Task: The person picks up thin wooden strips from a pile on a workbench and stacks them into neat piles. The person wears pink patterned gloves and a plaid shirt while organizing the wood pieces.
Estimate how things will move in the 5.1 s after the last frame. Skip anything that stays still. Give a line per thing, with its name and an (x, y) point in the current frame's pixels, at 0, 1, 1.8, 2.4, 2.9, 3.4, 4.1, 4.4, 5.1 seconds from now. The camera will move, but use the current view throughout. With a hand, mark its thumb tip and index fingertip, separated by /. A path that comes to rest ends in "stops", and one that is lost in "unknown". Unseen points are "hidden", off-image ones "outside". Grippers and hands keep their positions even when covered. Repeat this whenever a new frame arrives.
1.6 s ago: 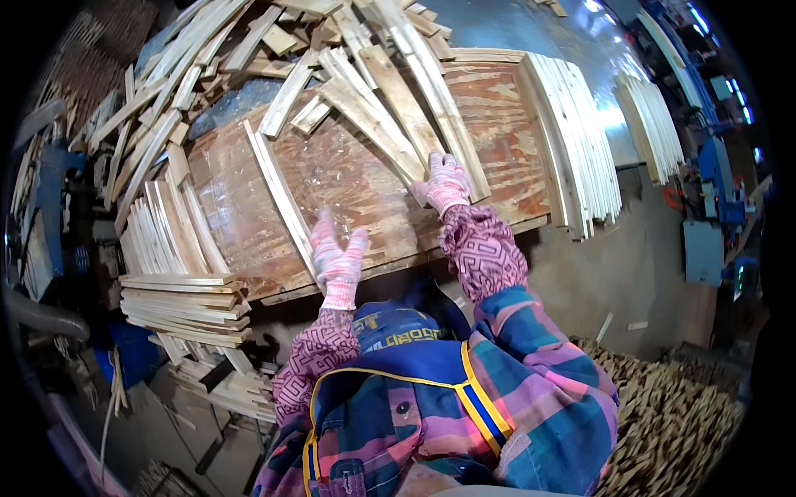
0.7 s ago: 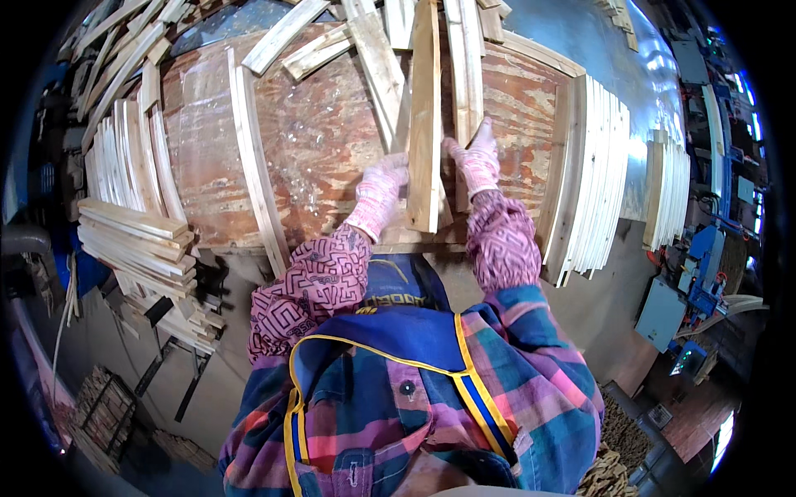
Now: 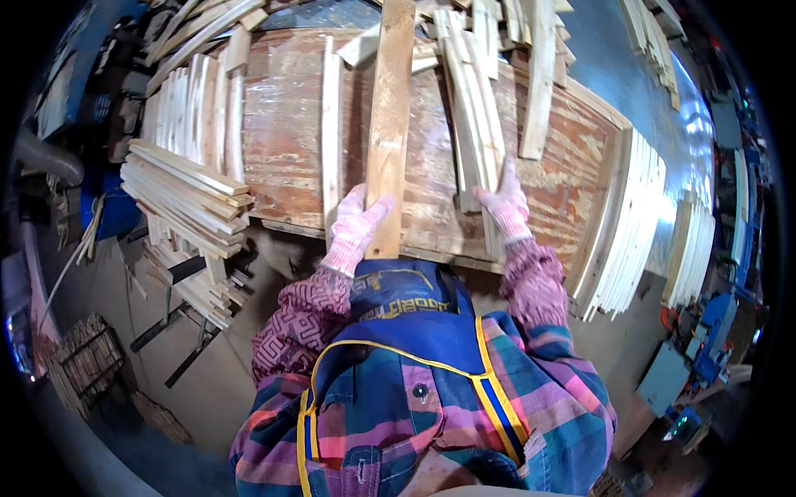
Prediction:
wide tan wooden slat: (391, 124) (298, 161) (227, 190) (155, 193) stops
pair of pale wooden strips: (480, 122) (325, 152) (304, 169) (304, 169) (298, 144) (302, 131) hidden hidden hidden
wide pale wooden slat: (461, 118) (461, 118) (461, 118) (435, 96) (314, 155) (317, 133) hidden hidden hidden
white wooden slat: (486, 35) (486, 35) (486, 35) (486, 35) (486, 35) (423, 99) (313, 130) hidden hidden
long pale wooden slat: (540, 75) (540, 75) (540, 75) (540, 75) (540, 75) (540, 75) (325, 131) (340, 112) hidden
knotty wide wooden slat: hidden hidden hidden hidden hidden outside outside outside (401, 60)
left hand: (389, 200)/(379, 186) (299, 213)/(300, 208) (229, 206)/(213, 175) (149, 186)/(129, 188) (333, 223)/(286, 185) (410, 148)/(394, 144) (343, 217)/(309, 188) (355, 192)/(321, 151) (409, 133)/(400, 117)
right hand: (475, 189)/(512, 156) (325, 208)/(347, 168) (308, 146)/(284, 123) (430, 183)/(468, 155) (381, 149)/(391, 130) (414, 187)/(416, 176) (360, 149)/(358, 132) outside (468, 99)/(465, 103)

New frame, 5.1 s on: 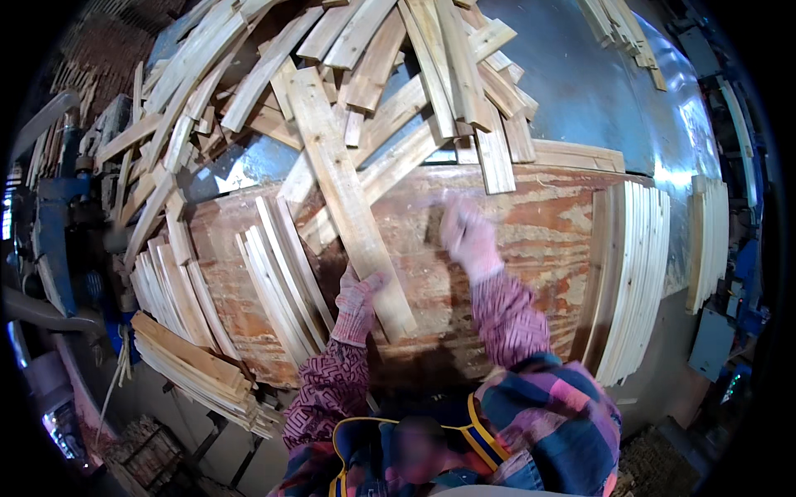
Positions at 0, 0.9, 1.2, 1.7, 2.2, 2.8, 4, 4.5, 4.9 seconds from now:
knotty wide wooden slat: (347, 201) (315, 266) (381, 304) (343, 328) (367, 345) (170, 347) stops
reddish streaked wooden slat: (459, 62) (459, 167) (462, 249) (419, 321) (387, 310) (183, 344) (168, 335) stops
yellowish wooden slat: hidden hidden hidden (471, 107) (471, 107) (471, 107) (439, 232) (338, 294) (301, 298)
pale wooden strip: hidden hidden hidden hidden hidden hidden (429, 123) (438, 107) (374, 295)
left hand: (383, 275)/(373, 251) (360, 343)/(347, 320) (393, 354)/(387, 325) (338, 370)/(367, 351) (393, 386)/(401, 354) (204, 353)/(206, 349) (438, 313)/(429, 281) (367, 368)/(354, 339) (342, 375)/(305, 354)
right hand: (447, 200)/(444, 205) (469, 280)/(469, 259) (461, 285)/(465, 263) (461, 266)/(457, 253) (377, 305)/(406, 268) (340, 316)/(344, 280) (423, 339)/(440, 313) (409, 166)/(455, 130) (364, 356)/(375, 311)

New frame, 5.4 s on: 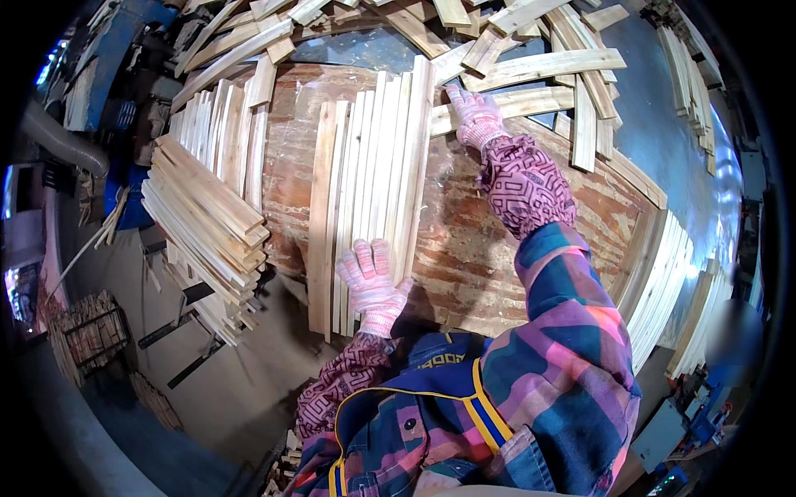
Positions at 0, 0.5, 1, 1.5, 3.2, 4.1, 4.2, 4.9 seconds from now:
cream wooden slat: (507, 106) (528, 195) (403, 200) (395, 206) hidden hidden hidden hidden
knotty cream wooden slat: (544, 66) (544, 66) (544, 66) (540, 70) (413, 166) hidden hidden hidden
white wooden strip: (583, 124) (583, 124) (583, 124) (583, 124) (588, 114) (427, 166) hidden hidden
brown wooden slat: hidden hidden hidden hidden (604, 111) (546, 182) (535, 191) (446, 170)
yellowish wooden strip: hidden hidden hidden hidden (562, 54) (562, 54) (562, 54) (570, 95)
left hand: (409, 284)/(375, 241) (385, 270)/(352, 234) (326, 260)/(313, 248) (338, 254)/(311, 238) (427, 254)/(412, 211) (518, 231)/(513, 226) (512, 240)/(509, 234) (428, 264)/(406, 230)
right hand: (463, 129)/(455, 95) (502, 243)/(528, 215) (394, 250)/(409, 232) (504, 99)/(502, 108) (572, 163)/(577, 160) (520, 271)/(513, 268) (518, 265)/(514, 257) (554, 135)/(576, 120)

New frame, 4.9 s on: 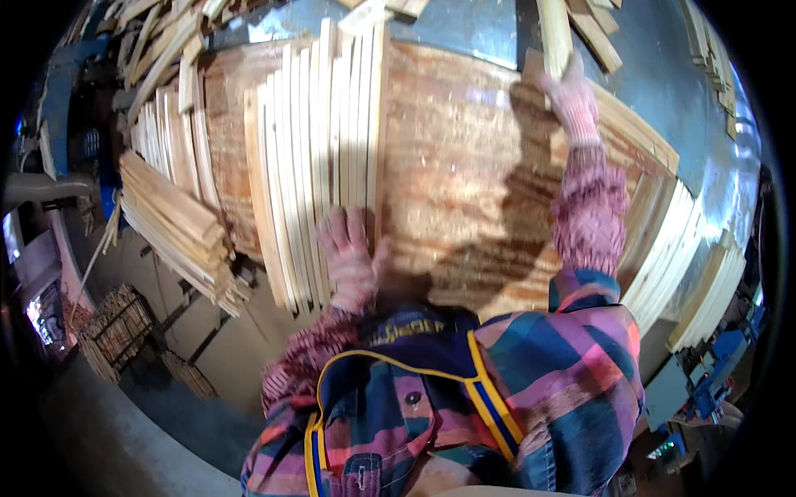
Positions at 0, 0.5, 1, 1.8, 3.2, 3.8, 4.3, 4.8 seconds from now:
yellowish wooden strip: (555, 32) (382, 224) (390, 213) hidden hidden hidden hidden hidden
bundle of pale wooden strips: (313, 162) (332, 200) (349, 199) (355, 224) (332, 230) (253, 298) (346, 230) (372, 208)
thin tan wooden slat: hidden hidden hidden (419, 225) hidden (229, 155) (193, 177) (193, 177)
left hand: (381, 239)/(351, 206) (263, 232)/(268, 227) (318, 224)/(301, 210) (394, 278)/(366, 227) (315, 231)/(298, 196) (190, 242)/(166, 224) (290, 268)/(290, 254) (309, 176)/(311, 165)
right hand: (540, 80)/(572, 62) (381, 248)/(408, 219) (388, 230)/(436, 213) (418, 230)/(438, 206) (424, 206)/(426, 196) (304, 149)/(301, 120) (203, 178)/(215, 144) (409, 175)/(454, 172)

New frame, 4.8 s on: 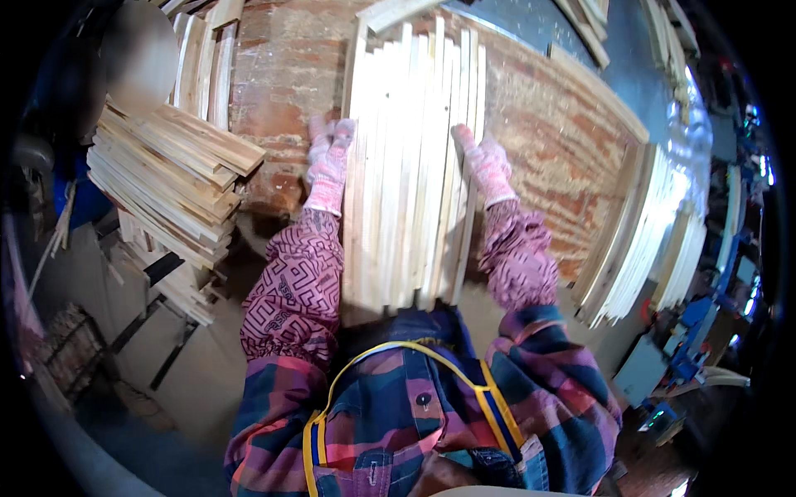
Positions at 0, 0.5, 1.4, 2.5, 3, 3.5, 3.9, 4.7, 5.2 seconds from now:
bundle of pale wooden strips: (410, 168) (530, 91) (466, 183) (522, 224) (574, 209) (577, 204) (598, 192) stops
long beige wooden slat: hidden hidden hidden hidden hidden hidden hidden (265, 24) outside
left hand: (344, 130)/(338, 125) outside (385, 196)/(395, 167) (489, 217)/(481, 199) (552, 208)/(534, 175) (560, 213)/(534, 189) (462, 109)/(442, 87) outside outside
right hand: (458, 130)/(483, 138) (659, 92)/(648, 79) (517, 239)/(524, 219) (547, 238)/(545, 212) (625, 246)/(624, 238) (641, 255)/(635, 258) (628, 185)/(638, 183) outside outside

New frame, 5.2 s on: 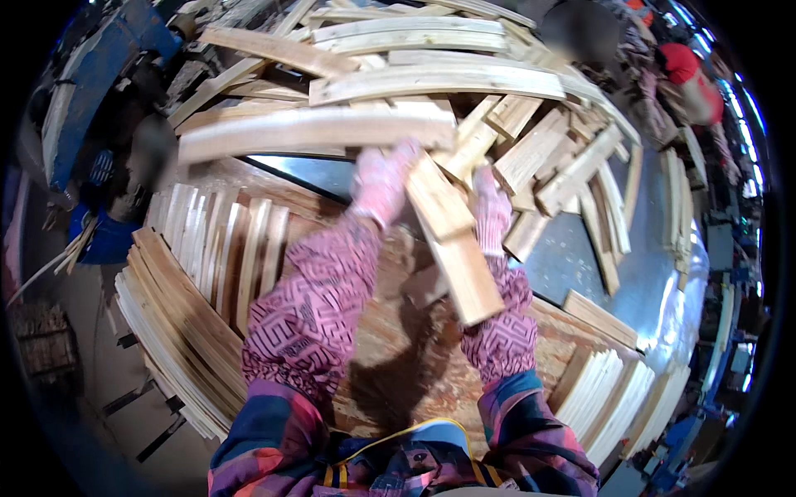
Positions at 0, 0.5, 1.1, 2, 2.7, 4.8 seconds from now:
long two-tone wooden slat: (313, 129) (390, 326) (396, 349) (393, 356) (415, 367) (401, 377)
long beige wooden slat: (458, 255) (475, 346) (470, 325) (413, 374) (433, 369) (420, 387)
pale knotted wooden slat: (437, 195) (513, 313) (513, 313) (463, 345) (443, 360) (429, 388)
light brown wooden slat: hidden (527, 420) (527, 420) (527, 420) (473, 410) (436, 394)
left hand: (406, 145)/(389, 147) (446, 371)/(431, 340) (440, 371)/(400, 306) (418, 422)/(413, 404) (446, 418)/(413, 378) (367, 442)/(350, 415)
right hand: (457, 176)/(477, 177) (523, 391)/(533, 383) (447, 404)/(455, 378) (443, 435)/(475, 408) (427, 436)/(443, 406) (457, 448)/(456, 435)

